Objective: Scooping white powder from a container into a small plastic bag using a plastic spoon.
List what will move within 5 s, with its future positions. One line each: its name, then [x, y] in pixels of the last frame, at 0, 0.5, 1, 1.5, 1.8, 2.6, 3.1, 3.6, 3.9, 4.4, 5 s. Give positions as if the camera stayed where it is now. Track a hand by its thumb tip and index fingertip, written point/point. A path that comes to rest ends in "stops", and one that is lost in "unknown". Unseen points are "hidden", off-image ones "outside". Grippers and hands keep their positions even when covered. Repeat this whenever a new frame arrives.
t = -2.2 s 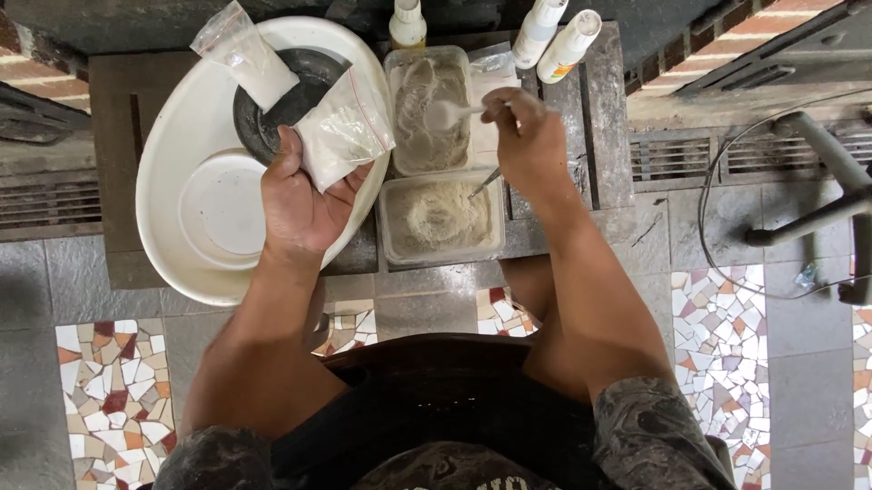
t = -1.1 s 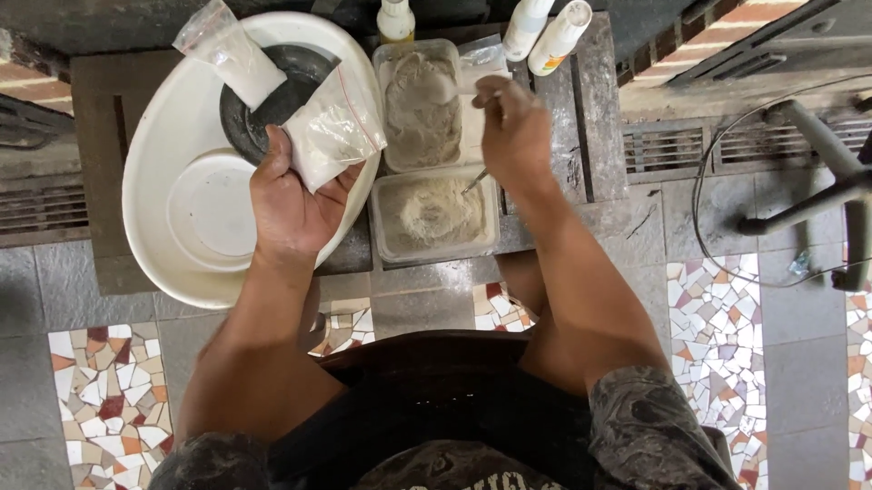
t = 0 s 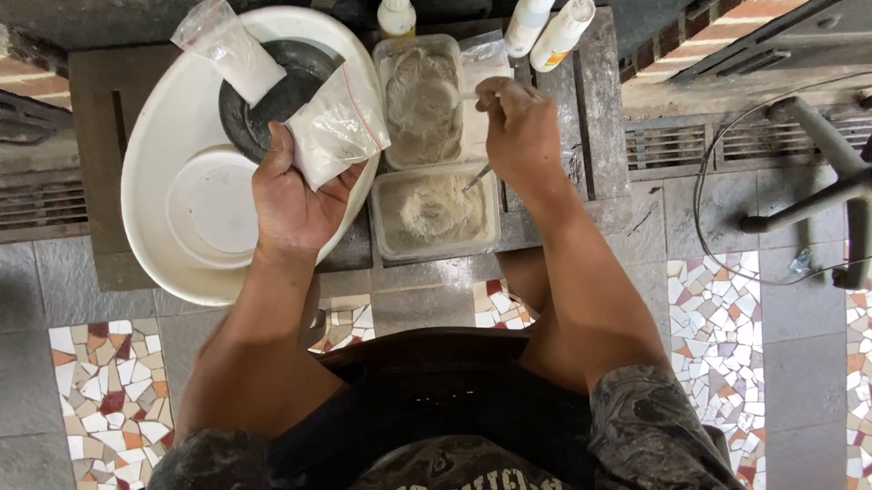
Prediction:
small open zip bag of powder: [335, 128] [343, 130] [356, 135] [366, 139] [363, 138] [354, 133] [336, 127] [341, 129] [343, 130] [355, 135] [372, 146]
white plastic spoon: [458, 97] [485, 80] [470, 96] [456, 114] [448, 118] [468, 100] [459, 95] [461, 96] [479, 84] [475, 98] [433, 130]
left hand: [274, 124]/[317, 106] [280, 124]/[327, 103] [291, 128]/[339, 114] [302, 131]/[348, 118] [291, 128]/[347, 123] [290, 129]/[341, 113] [269, 124]/[315, 105] [274, 125]/[322, 105] [277, 124]/[324, 103] [290, 129]/[339, 112] [306, 131]/[356, 128]
right hand: [491, 98]/[483, 94] [545, 66]/[525, 69] [552, 70]/[538, 83] [517, 93]/[496, 102] [508, 102]/[483, 118] [552, 85]/[541, 103] [506, 96]/[490, 87] [498, 99]/[484, 89] [530, 86]/[516, 83] [554, 80]/[541, 86] [474, 135]/[456, 151]

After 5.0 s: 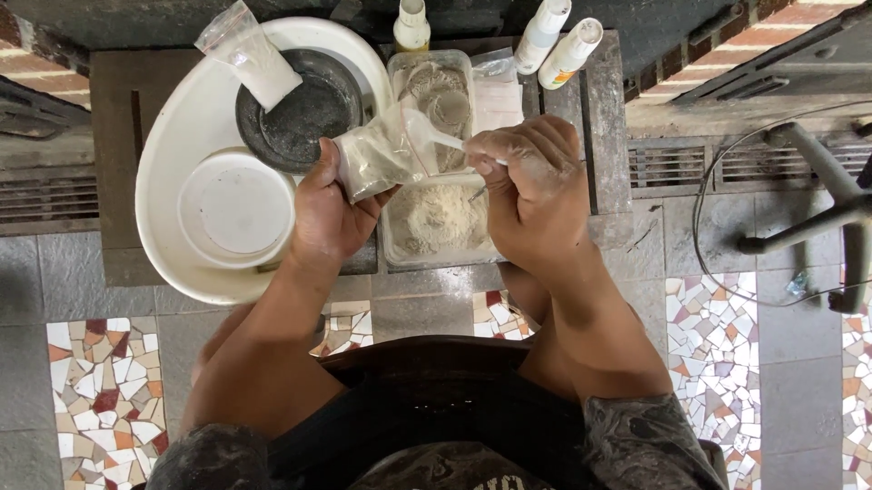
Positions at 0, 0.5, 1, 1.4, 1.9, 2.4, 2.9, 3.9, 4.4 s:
small open zip bag of powder: [383, 154] [378, 151] [351, 135] [356, 140] [359, 140] [360, 139] [370, 151] [386, 155] [389, 158]
white plastic spoon: [447, 140] [450, 137] [467, 116] [473, 117] [471, 120] [496, 102] [483, 112] [468, 127] [467, 130]
left hand: [320, 136]/[368, 136] [315, 135]/[364, 133] [289, 128]/[334, 110] [294, 126]/[340, 121] [297, 127]/[343, 122] [297, 130]/[345, 113] [311, 136]/[360, 125] [326, 141]/[369, 138] [330, 143]/[374, 139]
right hand: [486, 146]/[468, 160] [504, 142]/[489, 148] [518, 115]/[502, 107] [518, 111]/[497, 107] [509, 115]/[493, 113] [549, 92]/[531, 93] [559, 92]/[544, 103] [527, 121]/[503, 141] [542, 139]/[516, 167]

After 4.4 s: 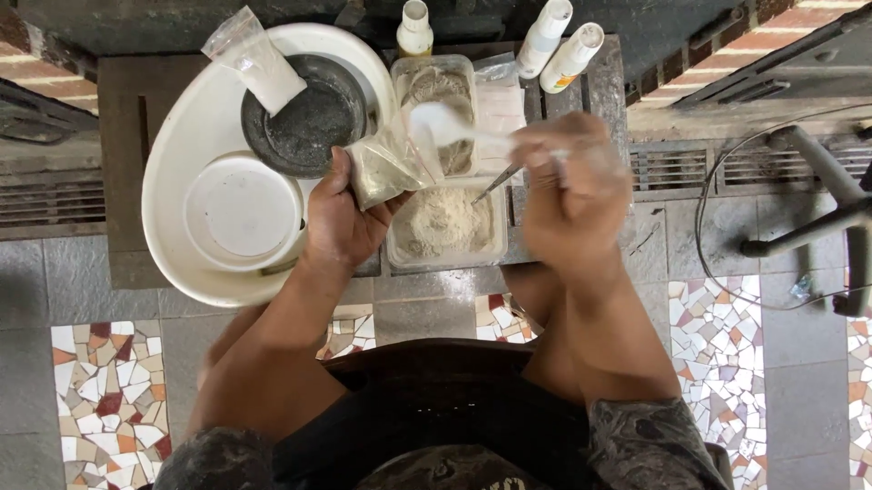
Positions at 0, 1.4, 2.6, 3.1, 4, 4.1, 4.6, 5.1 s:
small open zip bag of powder: [392, 162] [409, 164] [425, 156] [423, 158] [411, 158] [412, 163] [410, 169] [393, 144]
left hand: [333, 147]/[377, 143] [375, 159]/[393, 149] [395, 180]/[414, 171] [371, 158]/[400, 148] [342, 145]/[380, 137] [343, 145]/[378, 141] [351, 145]/[381, 143] [324, 140]/[360, 131]
right hand: [544, 141]/[518, 170] [416, 165]/[426, 160] [442, 154]/[458, 150] [449, 139]/[458, 155] [440, 158]/[455, 153] [443, 154]/[449, 153] [451, 167]/[437, 154] [489, 125]/[517, 96]

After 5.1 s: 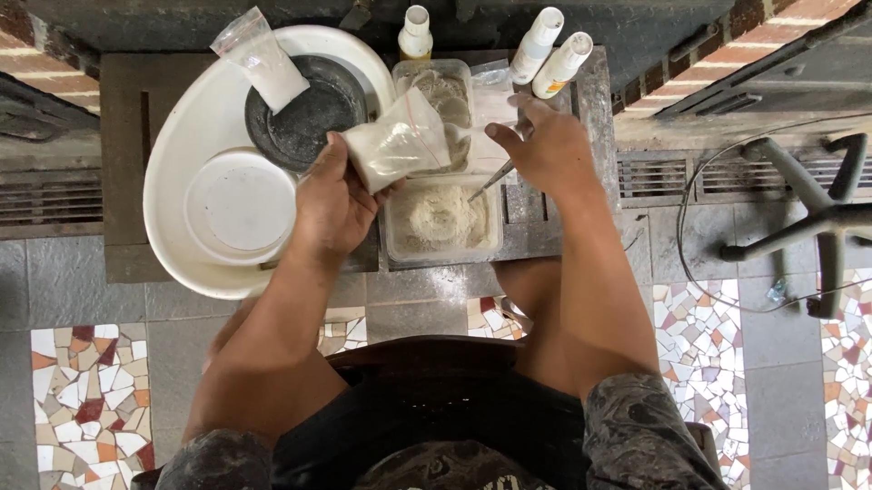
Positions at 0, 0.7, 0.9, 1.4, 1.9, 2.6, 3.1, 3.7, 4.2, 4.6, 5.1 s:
small open zip bag of powder: [396, 142] [354, 120] [346, 114] [349, 115] [355, 119] stops
white plastic spoon: [477, 122] [455, 89] [439, 95] [427, 106] [432, 119] [435, 142] [437, 142] [457, 137] [470, 143] [477, 142] [471, 146]
left hand: [331, 135]/[365, 129] [288, 122]/[323, 111] [281, 121]/[316, 112] [279, 122]/[319, 111] [283, 122]/[326, 113] [288, 125]/[334, 118] [287, 123]/[334, 119] [294, 123]/[329, 113] stops
right hand: [488, 126]/[514, 100] [479, 105]/[468, 93] [461, 109]/[451, 94] [441, 116]/[440, 125] [436, 124]/[435, 124] [450, 135]/[444, 142] [448, 136]/[444, 142] [485, 122]/[471, 127] [482, 125]/[473, 136] [482, 130]/[487, 135] [486, 132]/[492, 129]

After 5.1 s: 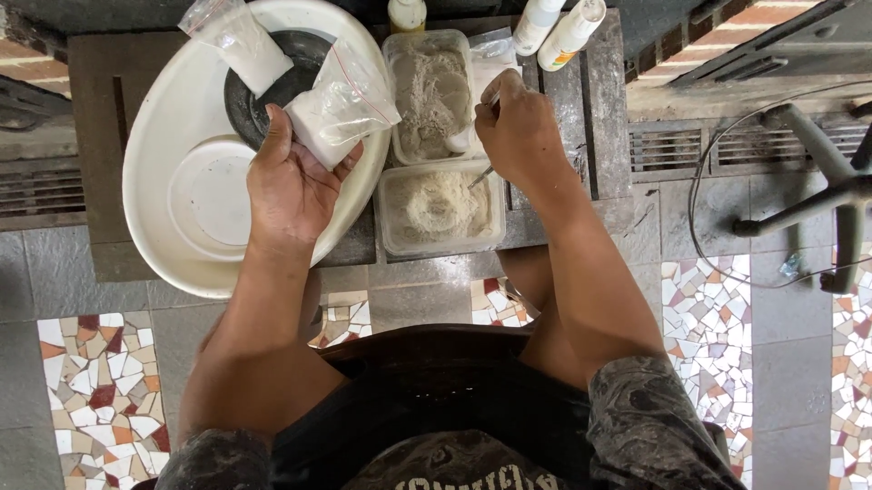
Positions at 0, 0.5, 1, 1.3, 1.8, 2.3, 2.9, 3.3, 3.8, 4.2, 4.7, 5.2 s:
white plastic spoon: [469, 131] [469, 128] [475, 110] [468, 93] [458, 95] [454, 99] [438, 89] [427, 112] [427, 114] [428, 136] [458, 84] [450, 88]
right hand: [486, 111]/[492, 108] [487, 107]/[489, 105] [481, 102]/[484, 95] [481, 97]/[477, 94] [465, 104]/[458, 96] [464, 111]/[458, 103] [465, 111]/[444, 105] [454, 134]/[436, 136] [460, 127]/[446, 141] [462, 144]/[428, 148] [486, 99]/[474, 88] [481, 94]/[467, 84]

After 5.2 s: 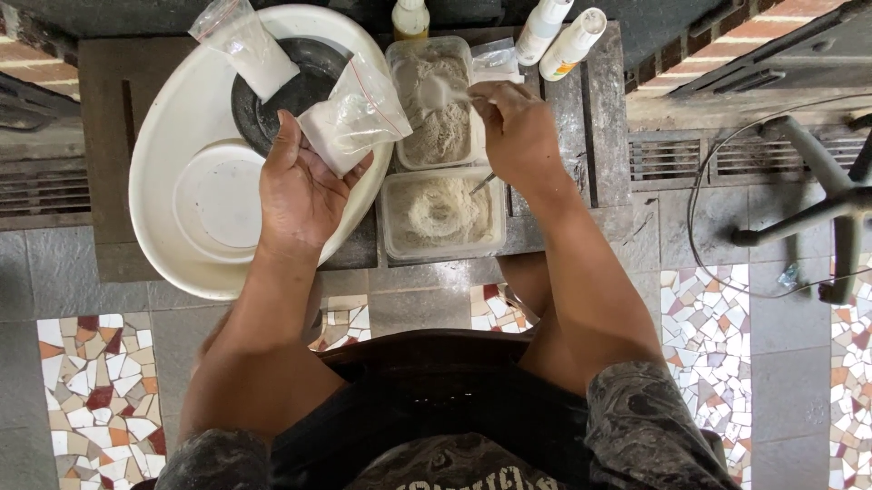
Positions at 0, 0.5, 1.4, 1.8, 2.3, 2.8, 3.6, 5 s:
small open zip bag of powder: [354, 117] [356, 119] [365, 127] [374, 131] [384, 136] [394, 144] [378, 133] [357, 122]
white plastic spoon: [454, 95] [463, 90] [522, 74] [498, 100] [488, 104] [454, 136] [498, 87] [471, 95]
left hand: [281, 115]/[326, 104] [282, 114]/[325, 100] [308, 120]/[341, 115] [314, 123]/[350, 116] [323, 127]/[358, 121] [337, 135]/[376, 129] [317, 132]/[360, 123] [297, 126]/[340, 111]
right hand: [484, 102]/[471, 92] [499, 96]/[488, 85] [588, 55]/[579, 59] [571, 75]/[571, 75] [550, 81]/[547, 84] [486, 133]/[467, 135] [593, 79]/[574, 80] [511, 90]/[504, 84]

